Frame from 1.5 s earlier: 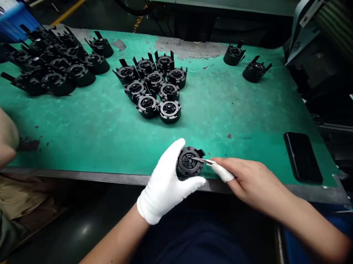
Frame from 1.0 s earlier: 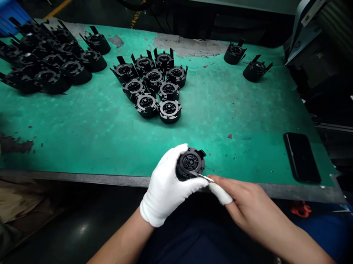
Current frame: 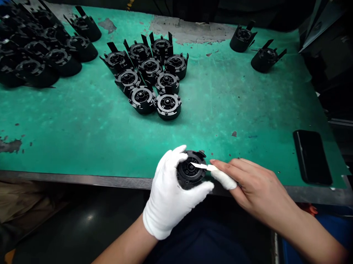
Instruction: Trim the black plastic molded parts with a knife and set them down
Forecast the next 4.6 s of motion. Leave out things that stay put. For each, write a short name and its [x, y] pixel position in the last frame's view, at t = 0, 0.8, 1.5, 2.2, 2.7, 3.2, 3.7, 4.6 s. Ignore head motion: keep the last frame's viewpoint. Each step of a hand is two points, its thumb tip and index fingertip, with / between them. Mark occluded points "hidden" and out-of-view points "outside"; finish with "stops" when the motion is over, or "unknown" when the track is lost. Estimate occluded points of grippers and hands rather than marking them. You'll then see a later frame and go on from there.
black round plastic molded part: [191, 169] [192, 168] [195, 169] [187, 169] [189, 167] [195, 174] [194, 176] [178, 159]
small trimming knife: [210, 168] [214, 166] [221, 180] [217, 173] [214, 164] [212, 186] [212, 187] [236, 175]
left hand: [204, 182]/[189, 159] [208, 181]/[189, 162] [211, 178]/[191, 167] [196, 192]/[196, 156] [197, 190]/[197, 155] [212, 193]/[198, 166] [211, 192]/[199, 165] [174, 165]/[169, 135]
right hand: [224, 177]/[212, 163] [229, 176]/[215, 163] [234, 190]/[222, 174] [236, 176]/[215, 168] [231, 168]/[215, 160] [236, 202]/[211, 184] [235, 200]/[210, 185] [259, 190]/[232, 178]

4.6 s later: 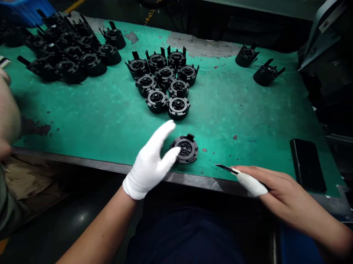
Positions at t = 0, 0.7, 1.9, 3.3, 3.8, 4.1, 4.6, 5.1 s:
black round plastic molded part: [185, 150] [197, 163] [202, 163] [196, 163] [194, 163] [190, 164] [190, 164] [187, 165]
small trimming knife: [234, 172] [218, 164] [216, 160] [209, 171] [215, 175] [196, 195] [195, 197] [188, 199]
left hand: [181, 155]/[179, 129] [207, 177]/[200, 144] [214, 173]/[201, 147] [204, 180]/[205, 143] [205, 176]/[197, 142] [202, 175]/[182, 145] [201, 172]/[183, 144] [202, 180]/[180, 150]
right hand: [255, 186]/[231, 173] [232, 165]/[216, 159] [225, 166]/[214, 154] [232, 181]/[209, 170] [222, 182]/[211, 185] [195, 204]/[191, 212] [183, 228]/[183, 224] [192, 206]/[183, 217]

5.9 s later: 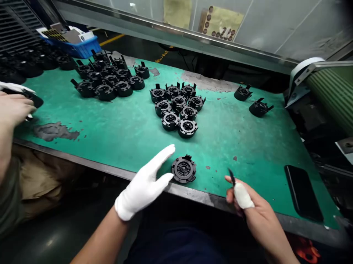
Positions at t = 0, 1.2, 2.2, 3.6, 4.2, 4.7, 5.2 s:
black round plastic molded part: [183, 169] [186, 167] [199, 194] [196, 201] [187, 192] stops
small trimming knife: [234, 185] [211, 163] [206, 203] [212, 206] [197, 201] [197, 202] [194, 200]
left hand: [172, 174]/[173, 149] [200, 179]/[181, 149] [200, 204]/[198, 184] [206, 211]/[190, 174] [191, 198]/[191, 186] [192, 197]/[194, 193] [192, 198]/[195, 198]
right hand: [233, 189]/[226, 179] [215, 170]/[205, 163] [210, 206]/[197, 211] [210, 210]/[201, 217] [201, 205]/[191, 215] [202, 205]/[192, 217] [200, 202]/[192, 216]

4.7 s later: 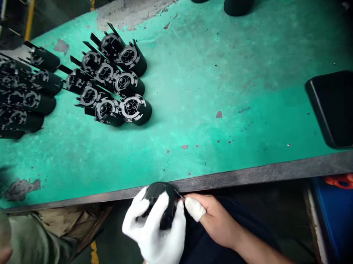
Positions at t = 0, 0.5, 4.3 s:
black round plastic molded part: [161, 202] [160, 205] [83, 118]
small trimming knife: [183, 198] [180, 195] [219, 143]
left hand: [173, 197]/[167, 201] [175, 197]/[170, 207] [8, 157]/[12, 143]
right hand: [187, 201]/[181, 216] [185, 198]/[182, 214] [202, 156]/[197, 135]

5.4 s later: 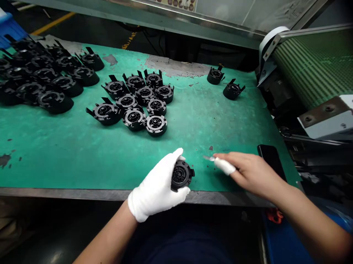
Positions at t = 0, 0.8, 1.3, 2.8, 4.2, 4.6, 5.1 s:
black round plastic molded part: [181, 175] [168, 176] [170, 177] [161, 175] [164, 172] [165, 172] [166, 178]
small trimming knife: [216, 160] [210, 166] [195, 173] [188, 174] [183, 170] [191, 164] [197, 175]
left hand: [184, 187]/[181, 152] [155, 172]/[162, 147] [182, 187]/[168, 155] [169, 189]/[164, 148] [182, 179]/[162, 153] [182, 182]/[164, 153] [182, 199]/[159, 155]
right hand: [226, 166]/[213, 159] [220, 173]/[207, 166] [209, 174]/[193, 166] [201, 181]/[187, 170] [197, 176]/[184, 167] [205, 174]/[191, 164] [206, 183]/[194, 177]

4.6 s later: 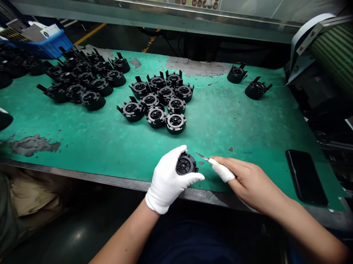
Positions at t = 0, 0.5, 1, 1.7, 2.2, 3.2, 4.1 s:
small trimming knife: [211, 161] [217, 173] [202, 173] [200, 169] [201, 174] [202, 172] [205, 163]
left hand: [202, 178]/[184, 148] [202, 193]/[180, 149] [203, 182]/[185, 151] stops
right hand: [226, 172]/[210, 161] [226, 182]/[213, 174] [212, 176]/[200, 173] [215, 173]/[203, 167] [211, 182]/[206, 185] [216, 178]/[216, 183] [217, 164]/[202, 160]

